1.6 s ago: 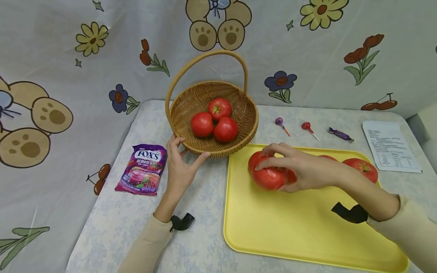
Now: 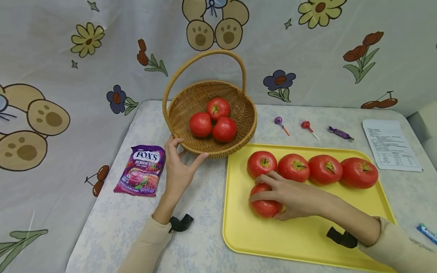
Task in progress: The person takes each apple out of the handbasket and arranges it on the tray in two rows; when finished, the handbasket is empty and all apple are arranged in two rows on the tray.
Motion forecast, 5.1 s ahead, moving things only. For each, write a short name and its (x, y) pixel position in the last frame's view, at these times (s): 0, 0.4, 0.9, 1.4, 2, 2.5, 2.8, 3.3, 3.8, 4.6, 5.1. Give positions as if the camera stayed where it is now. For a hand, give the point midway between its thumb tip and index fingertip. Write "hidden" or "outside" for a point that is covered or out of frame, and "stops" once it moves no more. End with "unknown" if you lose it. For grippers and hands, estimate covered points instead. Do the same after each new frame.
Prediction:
right hand: (265, 212) (261, 217) (260, 218) (260, 200) (239, 142) (220, 129) (216, 129) (219, 133) (222, 136) (225, 136) (222, 129)

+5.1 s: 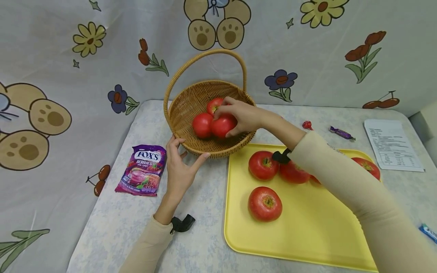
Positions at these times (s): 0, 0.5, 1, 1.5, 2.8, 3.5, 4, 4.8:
red apple: (225, 126) (236, 122) (264, 130) (292, 161) (301, 201) stops
right hand: (223, 129) (239, 126) (271, 138) (301, 172) (307, 213) (308, 218) (309, 217) (306, 198)

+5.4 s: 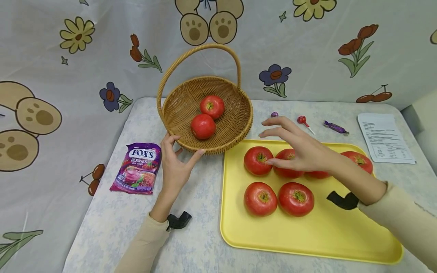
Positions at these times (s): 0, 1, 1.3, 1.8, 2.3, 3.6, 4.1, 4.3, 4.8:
red apple: (203, 126) (203, 126) (202, 126) (201, 128) (201, 127) (228, 115) (250, 110) (263, 112) (296, 134)
right hand: (268, 151) (205, 125) (201, 127) (198, 133) (200, 133) (227, 117) (250, 112) (262, 114) (297, 136)

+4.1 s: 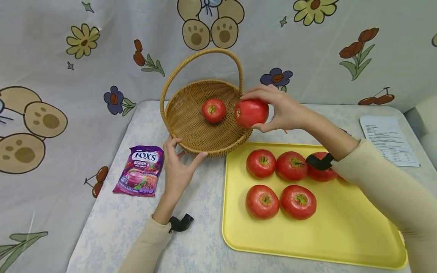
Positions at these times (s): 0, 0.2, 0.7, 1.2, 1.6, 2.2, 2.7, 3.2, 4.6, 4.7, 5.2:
red apple: (251, 113) (264, 115) (297, 137) (326, 165) (342, 184) (338, 203) (338, 204) stops
right hand: (251, 115) (263, 117) (298, 139) (324, 169) (337, 189) (330, 210) (326, 212) (327, 211) (291, 162) (288, 158) (256, 128)

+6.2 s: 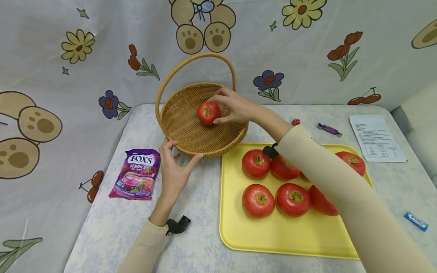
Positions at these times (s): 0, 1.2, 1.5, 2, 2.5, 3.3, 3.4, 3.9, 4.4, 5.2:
red apple: (208, 113) (207, 115) (208, 116) (210, 114) (222, 108) (269, 122) (276, 126) (322, 154) (364, 181) (364, 199)
right hand: (212, 113) (206, 117) (207, 119) (209, 117) (221, 111) (271, 126) (280, 131) (326, 160) (370, 185) (368, 201)

